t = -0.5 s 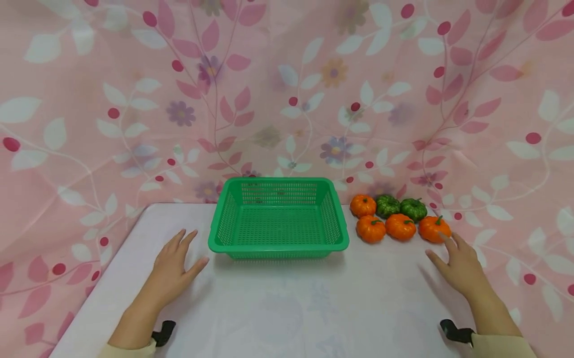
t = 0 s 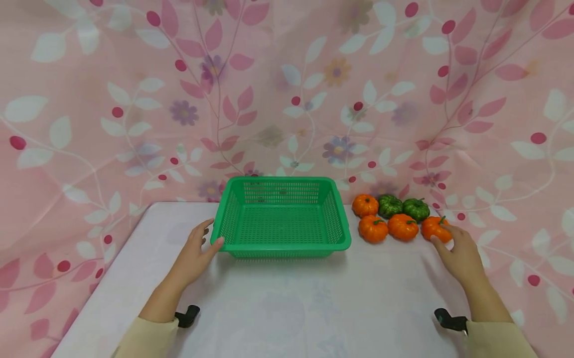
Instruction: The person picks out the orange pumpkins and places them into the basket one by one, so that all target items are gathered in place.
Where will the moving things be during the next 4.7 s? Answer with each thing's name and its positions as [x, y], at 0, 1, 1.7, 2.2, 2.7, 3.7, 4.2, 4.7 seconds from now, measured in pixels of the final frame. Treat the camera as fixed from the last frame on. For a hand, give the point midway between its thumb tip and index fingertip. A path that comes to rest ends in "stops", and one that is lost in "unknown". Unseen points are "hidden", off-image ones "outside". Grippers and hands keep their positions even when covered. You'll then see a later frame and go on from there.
orange pumpkin: [437, 230] [437, 230] [437, 231] [437, 231] [436, 232] [438, 229] [434, 221] [415, 209]
right hand: [437, 232] [446, 225] [445, 227] [446, 228] [446, 230] [448, 227] [442, 218] [421, 206]

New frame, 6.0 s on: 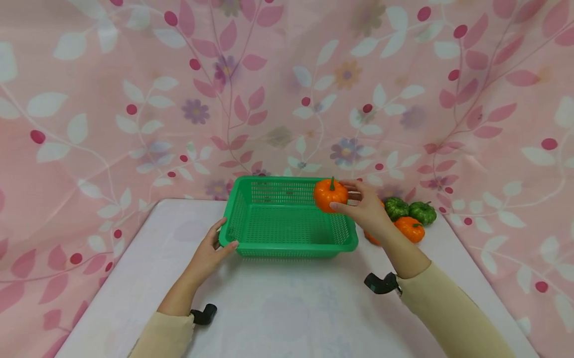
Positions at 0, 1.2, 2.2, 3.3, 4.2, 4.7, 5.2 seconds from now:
orange pumpkin: [330, 196] [269, 211] [263, 225] stops
right hand: [334, 193] [267, 208] [260, 220] [260, 223] [261, 221] [266, 216] [277, 209]

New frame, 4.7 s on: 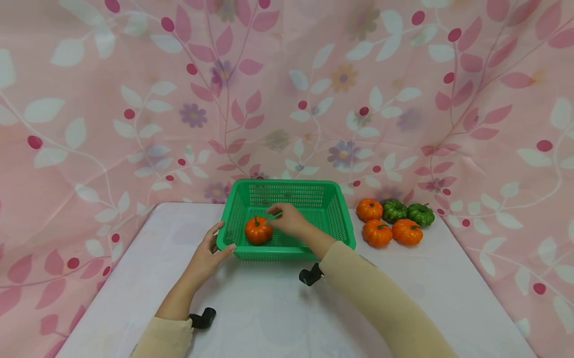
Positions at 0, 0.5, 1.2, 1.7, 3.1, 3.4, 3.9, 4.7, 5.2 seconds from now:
right hand: [263, 219] [274, 212] [316, 210] [367, 210] [420, 220] [415, 221] [411, 222] stops

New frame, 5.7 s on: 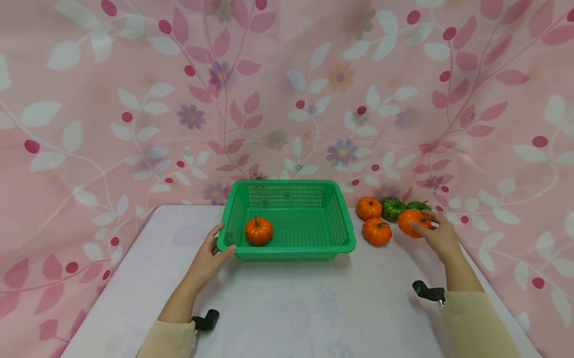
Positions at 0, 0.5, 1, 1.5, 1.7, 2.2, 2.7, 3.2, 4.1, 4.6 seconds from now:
orange pumpkin: [413, 223] [410, 214] [393, 208] [369, 196] [359, 192] [332, 186] [306, 189] [292, 197] [281, 203] [280, 211]
right hand: [416, 216] [413, 207] [397, 200] [373, 190] [362, 186] [330, 180] [301, 183] [287, 191] [276, 196] [275, 203]

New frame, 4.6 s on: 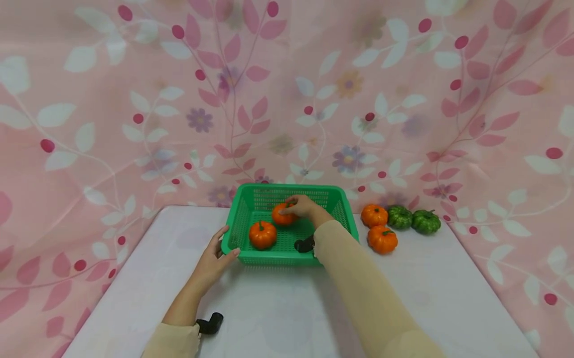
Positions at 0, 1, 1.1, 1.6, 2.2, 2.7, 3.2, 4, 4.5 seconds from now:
right hand: [280, 207] [281, 211] [281, 212] [284, 212] [283, 212] [287, 206] [293, 204] [313, 213] [341, 223]

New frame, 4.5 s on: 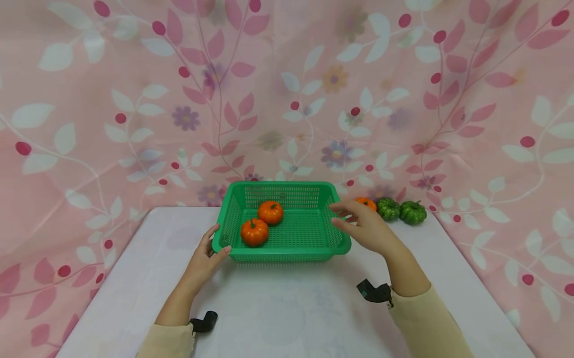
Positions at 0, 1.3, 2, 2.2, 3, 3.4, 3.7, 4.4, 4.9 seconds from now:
right hand: [329, 216] [376, 220] [380, 224] [378, 224] [371, 225] [370, 225] [370, 226] [374, 222] [373, 220]

